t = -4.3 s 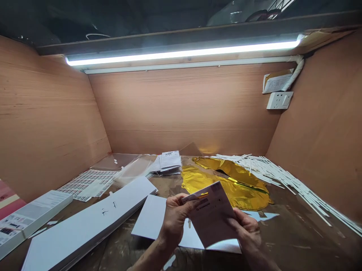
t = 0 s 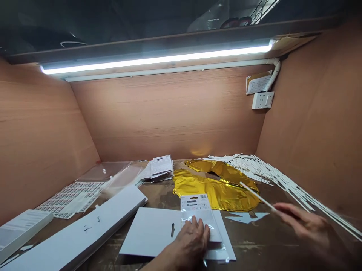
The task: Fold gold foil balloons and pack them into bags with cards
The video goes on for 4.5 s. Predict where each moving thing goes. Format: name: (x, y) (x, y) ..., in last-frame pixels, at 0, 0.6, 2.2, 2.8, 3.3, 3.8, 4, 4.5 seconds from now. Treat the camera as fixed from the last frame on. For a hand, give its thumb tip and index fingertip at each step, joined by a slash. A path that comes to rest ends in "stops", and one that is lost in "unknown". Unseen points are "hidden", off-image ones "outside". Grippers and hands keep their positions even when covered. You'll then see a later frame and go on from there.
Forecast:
bagged balloon packet with printed card: (201, 220) (198, 206) (202, 227) (200, 229) (201, 224) (200, 226) (201, 231) (198, 228)
thin white straw: (259, 197) (234, 227) hidden hidden hidden hidden hidden hidden
left hand: (204, 242)/(208, 228) (206, 214)/(207, 217) unknown
right hand: (275, 212)/(273, 207) (256, 242)/(250, 248) (227, 246)/(227, 253) (223, 250)/(219, 252) unknown

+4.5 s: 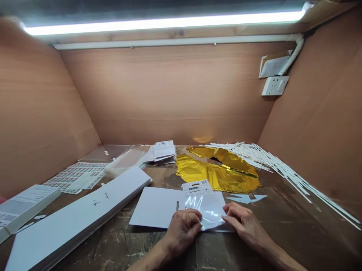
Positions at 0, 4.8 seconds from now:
stack of bagged balloon packets: (163, 151) (188, 182)
left hand: (201, 224)/(204, 234) (186, 185)/(185, 178)
right hand: (226, 215)/(231, 223) (197, 188)/(194, 182)

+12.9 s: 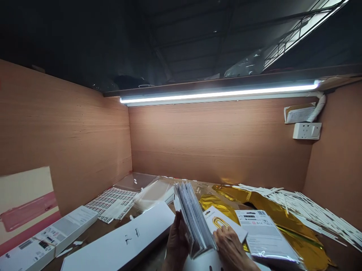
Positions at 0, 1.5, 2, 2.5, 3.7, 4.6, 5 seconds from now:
stack of bagged balloon packets: (192, 218) (246, 221) (246, 224) (246, 228) (226, 218) (212, 237) (218, 243)
balloon packets with gold zero picture: (223, 224) (210, 220) (210, 220) (210, 220) (210, 220) hidden hidden
right hand: (220, 239)/(215, 241) (264, 230)/(255, 220) unknown

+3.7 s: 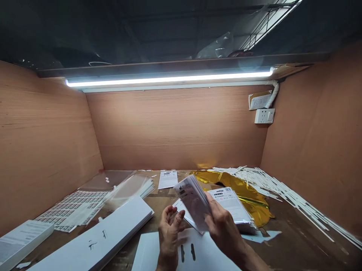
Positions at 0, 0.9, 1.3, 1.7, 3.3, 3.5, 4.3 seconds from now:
stack of bagged balloon packets: (194, 202) (184, 221) (189, 225) (188, 225) (165, 210) (167, 220) (197, 226)
small stack of bagged balloon packets: (231, 206) (230, 208) (229, 208) (227, 207) (207, 183) (190, 202) hidden
left hand: (184, 211)/(176, 205) (174, 212)/(175, 204) (181, 218)/(180, 212) (182, 218)/(181, 212) (161, 205)/(154, 199) (168, 206)/(162, 197) (195, 243)/(190, 207)
right hand: (207, 214)/(200, 193) (237, 198)/(248, 204) (232, 202)/(240, 205) (229, 192)/(231, 198) (208, 183)/(209, 183) (193, 195)/(195, 192) (208, 236)/(207, 221)

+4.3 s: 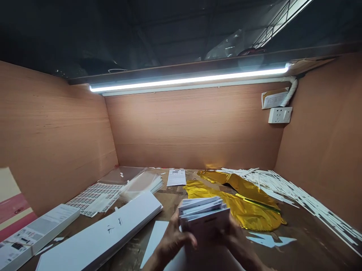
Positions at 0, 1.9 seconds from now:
stack of bagged balloon packets: (204, 221) (200, 202)
left hand: (201, 235)/(197, 203) (202, 205)/(201, 193)

